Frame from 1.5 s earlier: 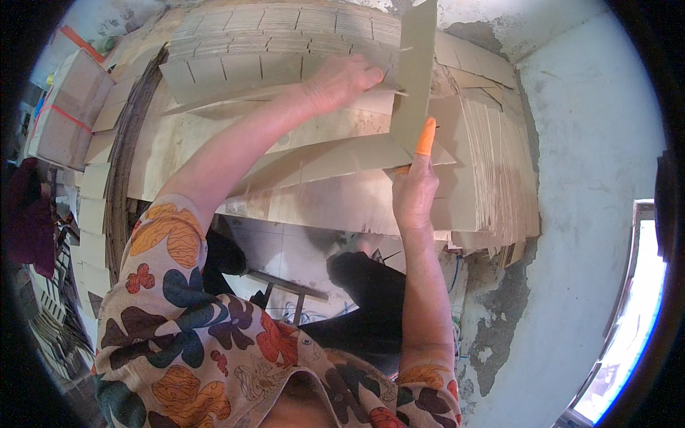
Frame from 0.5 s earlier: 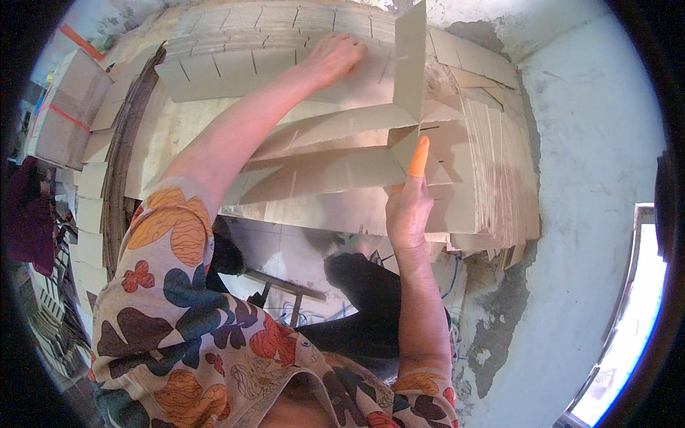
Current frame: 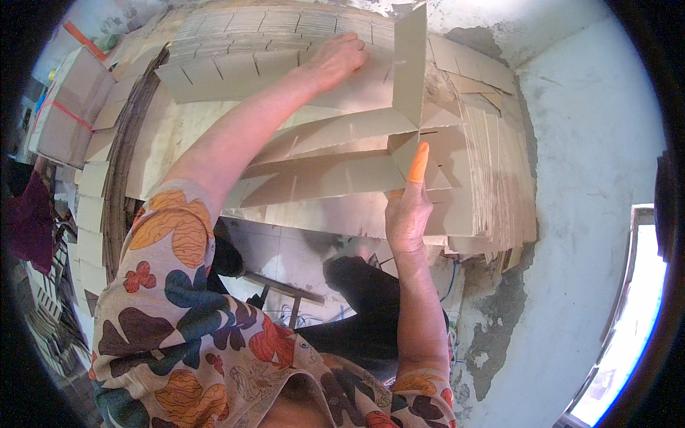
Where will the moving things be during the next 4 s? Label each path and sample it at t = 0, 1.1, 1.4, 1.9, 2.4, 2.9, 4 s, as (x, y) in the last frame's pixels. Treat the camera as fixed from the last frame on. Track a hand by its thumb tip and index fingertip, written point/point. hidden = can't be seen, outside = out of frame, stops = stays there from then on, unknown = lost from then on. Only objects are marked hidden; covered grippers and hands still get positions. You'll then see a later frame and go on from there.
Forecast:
short slotted cardboard strip: (407, 102) (406, 118) (401, 134) (383, 163) (380, 186) stops
long slotted cardboard strip: (316, 177) (302, 194) (290, 210) (275, 217) (269, 205) stops
long slotted cardboard strip: (316, 133) (297, 151) (285, 181) (266, 189) (270, 179) (270, 179) (255, 163)
long slotted cardboard strip: (262, 71) (262, 84) (263, 97) (254, 115) (224, 130) stops
short slotted cardboard strip: hidden hidden hidden hidden (447, 159) (465, 141) (354, 165)
left hand: (361, 63)/(362, 59) (370, 71)/(377, 67) (358, 76)/(365, 75) (348, 109)/(347, 98) (259, 164)/(254, 134) (261, 188)/(252, 155) (285, 156)/(281, 145)
right hand: (400, 191)/(423, 149) (407, 209)/(422, 160) (395, 223)/(420, 179) (397, 228)/(399, 194) (461, 195)/(486, 182) (472, 198)/(486, 196) (396, 210)/(406, 160)

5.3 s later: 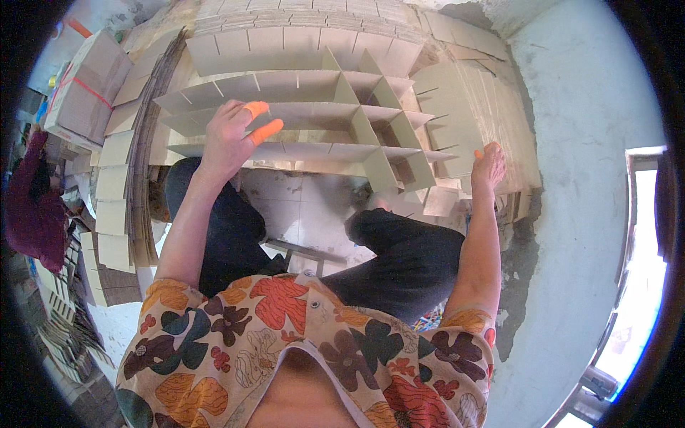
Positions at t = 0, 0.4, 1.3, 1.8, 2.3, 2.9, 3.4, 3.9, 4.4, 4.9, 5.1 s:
long slotted cardboard strip: (300, 153) (300, 153) (287, 156) (291, 153) (290, 151) (291, 151) (290, 152) (305, 154) (305, 154) (283, 155) (279, 156)
short slotted cardboard strip: (447, 116) (450, 108) (338, 90) (330, 89) (325, 91) (323, 89) (314, 117) (324, 119) stops
short slotted cardboard strip: hidden hidden hidden hidden hidden hidden hidden (448, 112) (483, 109) (307, 82) (289, 87)
left hand: (273, 128)/(265, 108) (279, 137)/(266, 121) (298, 154)/(292, 144) (302, 148)/(295, 139) (303, 148)/(294, 143) (305, 149)/(300, 141) (306, 147)/(300, 144) (289, 156)/(286, 131) (271, 150)/(265, 129) (270, 151)/(263, 145) (271, 149)/(265, 144)
right hand: (474, 154)/(489, 145) (471, 146)/(487, 145) (383, 141)/(395, 102) (374, 134)/(381, 97) (379, 144)/(381, 111) (377, 148)/(379, 113) (354, 160)/(356, 159) (473, 147)/(488, 136) (494, 144)/(504, 141) (357, 128)/(361, 102) (336, 126)/(339, 114)

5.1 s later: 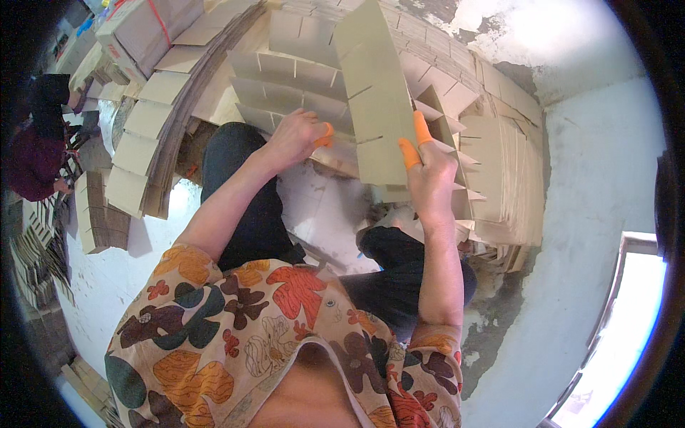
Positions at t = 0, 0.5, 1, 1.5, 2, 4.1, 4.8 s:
long slotted cardboard strip: (337, 152) (340, 158) (348, 153) (354, 152) (354, 152) (353, 150) (317, 137)
short slotted cardboard strip: (375, 94) (361, 108) (357, 130) (350, 119) stops
short slotted cardboard strip: hidden hidden hidden (481, 158) (544, 155) (312, 104) (312, 104)
short slotted cardboard strip: hidden hidden hidden hidden hidden (482, 158) (394, 67)
left hand: (329, 143)/(325, 136) (332, 144)/(331, 136) (332, 141)/(332, 133) (320, 143)/(326, 119) (309, 136)/(310, 111) (279, 122)/(284, 113) (260, 114)/(256, 98)
right hand: (409, 144)/(413, 135) (386, 148)/(387, 124) (384, 157)/(391, 134) (488, 198)/(503, 195) (529, 192)/(534, 199) (489, 203)/(505, 200) (418, 125)/(449, 92)

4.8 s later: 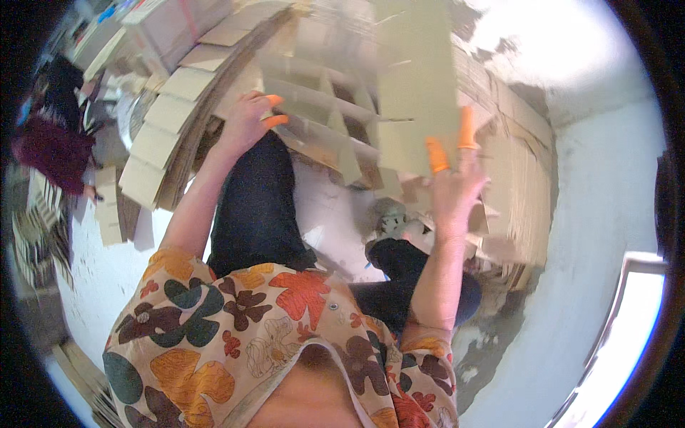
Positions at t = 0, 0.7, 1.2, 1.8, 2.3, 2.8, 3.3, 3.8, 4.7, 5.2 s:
long slotted cardboard strip: (337, 147) (343, 159) (361, 160) (347, 156) (359, 126) (314, 93) (147, 149) hidden hidden hidden
short slotted cardboard strip: (415, 83) (312, 87) (306, 102) hidden hidden hidden hidden hidden hidden hidden
short slotted cardboard strip: hidden hidden hidden hidden hidden hidden (494, 187) (489, 183) (541, 142) (519, 127)
long slotted cardboard strip: hidden hidden hidden hidden hidden hidden hidden (404, 79) (390, 74) (396, 78)
left hand: (282, 120)/(280, 103) (284, 117)/(283, 109) (287, 115)/(285, 107) (294, 123)/(301, 90) (327, 92)/(348, 71) (282, 108)/(305, 87) (188, 109)/(188, 100) (276, 106)/(274, 91) (439, 95)/(448, 77) (443, 96)/(446, 94)
right hand: (437, 141)/(468, 111) (324, 119)/(330, 91) (318, 140)/(319, 126) (384, 104)/(398, 87) (395, 160)/(405, 156) (456, 145)/(459, 125) (512, 209)/(519, 203) (494, 212)/(509, 210) (530, 183)/(549, 177) (509, 164)/(533, 155)

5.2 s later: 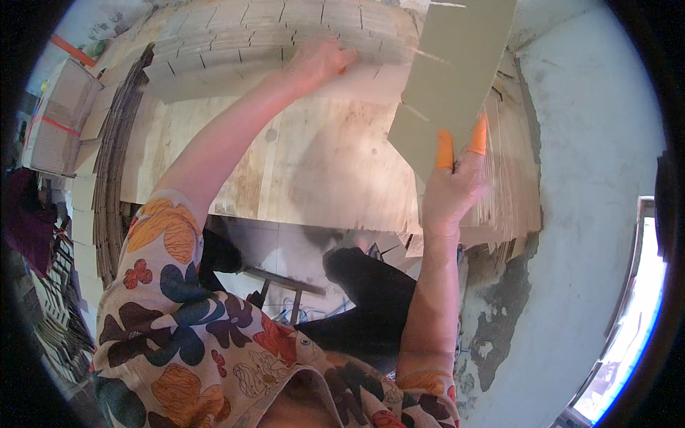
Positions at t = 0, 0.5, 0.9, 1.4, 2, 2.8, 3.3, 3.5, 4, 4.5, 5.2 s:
short slotted cardboard strip: (449, 75) (427, 76) (417, 76) (410, 65) (409, 67) (399, 75) (401, 85) (402, 88) (396, 87) (400, 88) (399, 100)
long slotted cardboard strip: (273, 73) (267, 113) (275, 136) (307, 158) (304, 159) (302, 167) (302, 170) (311, 170) (306, 172) (310, 173) (304, 182)
long slotted cardboard strip: hidden (267, 72) (267, 72) (255, 68) (251, 86) (249, 106) (294, 123) (303, 125) (299, 128) (303, 129) (295, 135)
long slotted cardboard strip: hidden hidden hidden hidden (243, 67) (243, 67) (243, 67) (249, 66) (245, 69) (249, 66) (246, 82)
left hand: (338, 68)/(340, 64) (349, 107)/(356, 105) (377, 151)/(381, 141) (335, 59)/(337, 44) (347, 69)/(348, 66) (343, 86)/(344, 84) (352, 76)/(343, 49) (334, 64)/(336, 38) (335, 61)/(337, 50) (343, 52)/(349, 48) (350, 55)/(351, 51)
right hand: (447, 138)/(483, 114) (428, 137)/(461, 109) (407, 151)/(435, 117) (405, 161)/(433, 114) (397, 159)/(430, 113) (400, 164)/(423, 117) (399, 171)/(417, 127) (398, 177)/(415, 133) (397, 177)/(414, 130) (398, 178)/(419, 133) (396, 185)/(416, 141)

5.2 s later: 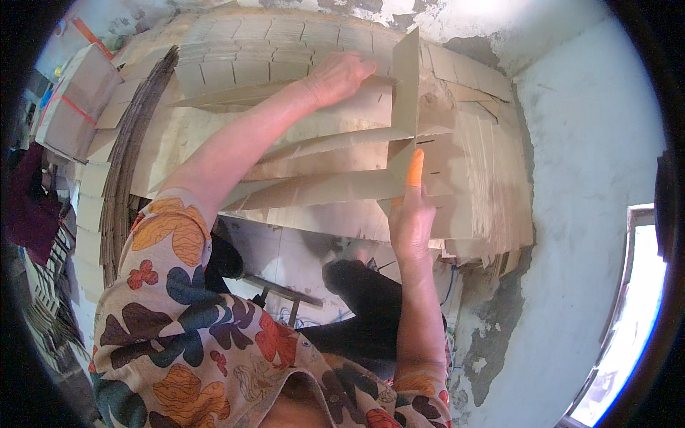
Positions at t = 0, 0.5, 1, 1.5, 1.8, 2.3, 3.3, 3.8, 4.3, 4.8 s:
short slotted cardboard strip: (405, 120) (395, 159) (389, 174) (393, 179) (393, 179) (393, 179) (393, 179) hidden hidden hidden
long slotted cardboard strip: (316, 189) (298, 216) (295, 190) stops
long slotted cardboard strip: (312, 144) (289, 174) (294, 163) stops
long slotted cardboard strip: (273, 93) (275, 123) (283, 132) stops
short slotted cardboard strip: hidden hidden (445, 165) (445, 165) (444, 165) (446, 170) (466, 179) (436, 161) (468, 175) (326, 168)
short slotted cardboard strip: hidden hidden hidden hidden hidden hidden hidden (379, 171) (362, 183) hidden
left hand: (362, 78)/(364, 75) (361, 120)/(362, 113) (314, 127)/(313, 101) (252, 161)/(247, 130) (254, 171)/(249, 146) (250, 176)/(246, 152) (255, 183)/(249, 165) (293, 205)/(288, 178) (312, 211)/(309, 179) (284, 198)/(282, 179)
right hand: (398, 197)/(417, 156) (405, 237)/(414, 188) (415, 208)/(414, 188) (450, 206)/(471, 199) (445, 204)/(468, 192) (458, 210)/(489, 207) (481, 214)/(499, 211) (475, 212)/(477, 207) (491, 218)/(493, 212) (398, 214)/(413, 169)

